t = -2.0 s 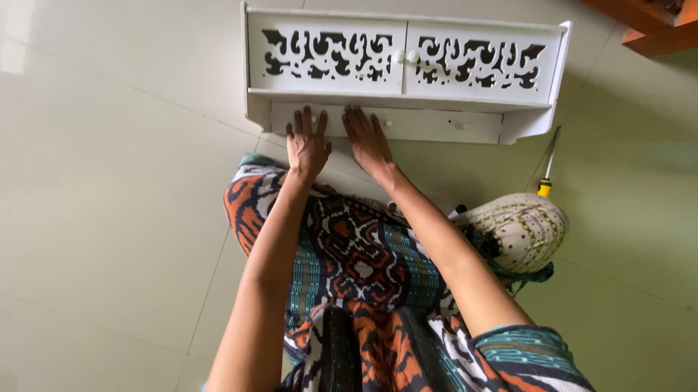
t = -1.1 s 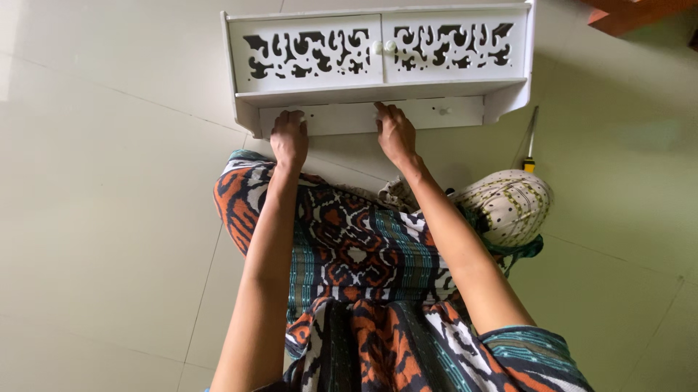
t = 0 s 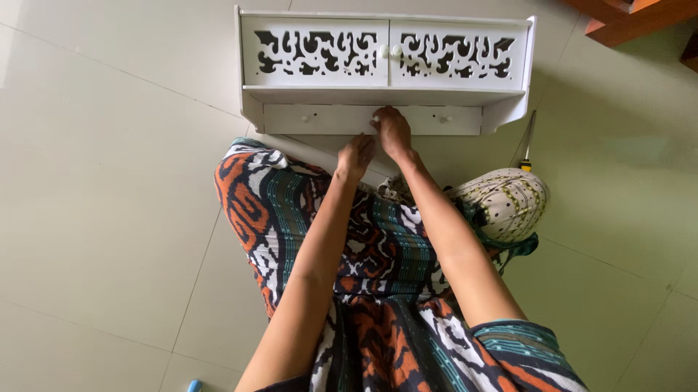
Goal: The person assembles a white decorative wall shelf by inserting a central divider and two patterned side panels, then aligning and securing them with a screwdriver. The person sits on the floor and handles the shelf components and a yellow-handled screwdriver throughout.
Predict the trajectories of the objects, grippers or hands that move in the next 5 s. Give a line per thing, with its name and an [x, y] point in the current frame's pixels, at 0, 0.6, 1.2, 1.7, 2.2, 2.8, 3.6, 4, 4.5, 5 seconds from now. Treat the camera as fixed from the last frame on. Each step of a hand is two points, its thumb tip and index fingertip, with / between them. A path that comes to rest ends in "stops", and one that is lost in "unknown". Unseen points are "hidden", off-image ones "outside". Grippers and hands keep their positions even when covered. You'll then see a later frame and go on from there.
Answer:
white decorative wall shelf: [384, 74] [376, 79] [379, 78] [378, 79] [376, 78] [371, 82] [360, 89] [324, 74] stops
left hand: [358, 134]/[366, 132] [355, 134]/[364, 137] [358, 135]/[363, 132] [360, 135]/[365, 133] [359, 135]/[365, 133] [361, 137]/[365, 134] [410, 156]/[415, 155] [379, 141]/[387, 142] stops
right hand: [372, 120]/[376, 114] [366, 128]/[367, 123] [366, 126]/[371, 122] [367, 126]/[371, 124] [368, 128]/[370, 123] [437, 127]/[437, 122] [434, 131]/[434, 132] [398, 136]/[404, 135] stops

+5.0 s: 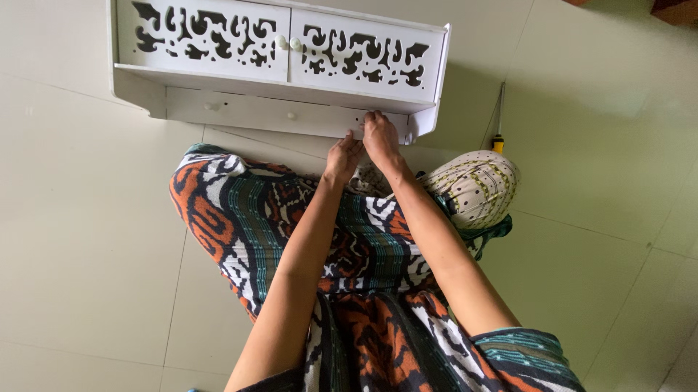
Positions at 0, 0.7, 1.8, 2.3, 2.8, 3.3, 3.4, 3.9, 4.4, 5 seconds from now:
white decorative wall shelf: [282, 70] [343, 63] [341, 60] [327, 63] [327, 63] [333, 55] [335, 59] [335, 56] [321, 42] [326, 84]
left hand: [348, 131]/[362, 130] [272, 124]/[263, 112] [271, 120]/[266, 110] [237, 103]/[237, 89] [179, 88]/[169, 79] [171, 11]/[170, 16] [175, 7]/[177, 17] [162, 18]/[170, 33] [146, 61]/[146, 51] [172, 118]/[153, 103]
right hand: [372, 124]/[369, 121] [366, 101]/[367, 94] [347, 105]/[348, 99] [389, 72]/[390, 60] [394, 73]/[397, 72] [480, 27]/[482, 45] [480, 25]/[478, 47] [492, 29]/[480, 52] [489, 45]/[477, 49] [479, 78]/[493, 57]

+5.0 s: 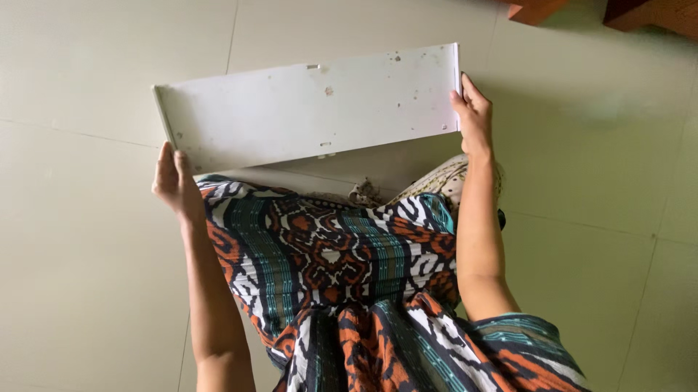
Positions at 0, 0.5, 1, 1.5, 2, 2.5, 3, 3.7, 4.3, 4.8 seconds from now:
white decorative wall shelf: [316, 111] [313, 113] [316, 117] [316, 117] [315, 112] [303, 110] [298, 116] [311, 119] [317, 130] [316, 130]
left hand: [181, 152]/[164, 141] [201, 140]/[177, 125] [329, 139]/[319, 110] [169, 155]/[154, 148] [169, 152]/[166, 148] [168, 151]/[164, 147] [211, 148]/[199, 137] [202, 148]/[187, 137] [309, 86]/[310, 83] [310, 85]/[310, 87]
right hand: [453, 92]/[463, 73] [449, 84]/[467, 62] [373, 108]/[381, 79] [289, 125]/[282, 122] [146, 76]/[150, 31] [156, 106]/[145, 68] [238, 101]/[227, 73] [448, 81]/[457, 66] [454, 84]/[455, 78] [452, 86]/[452, 82]

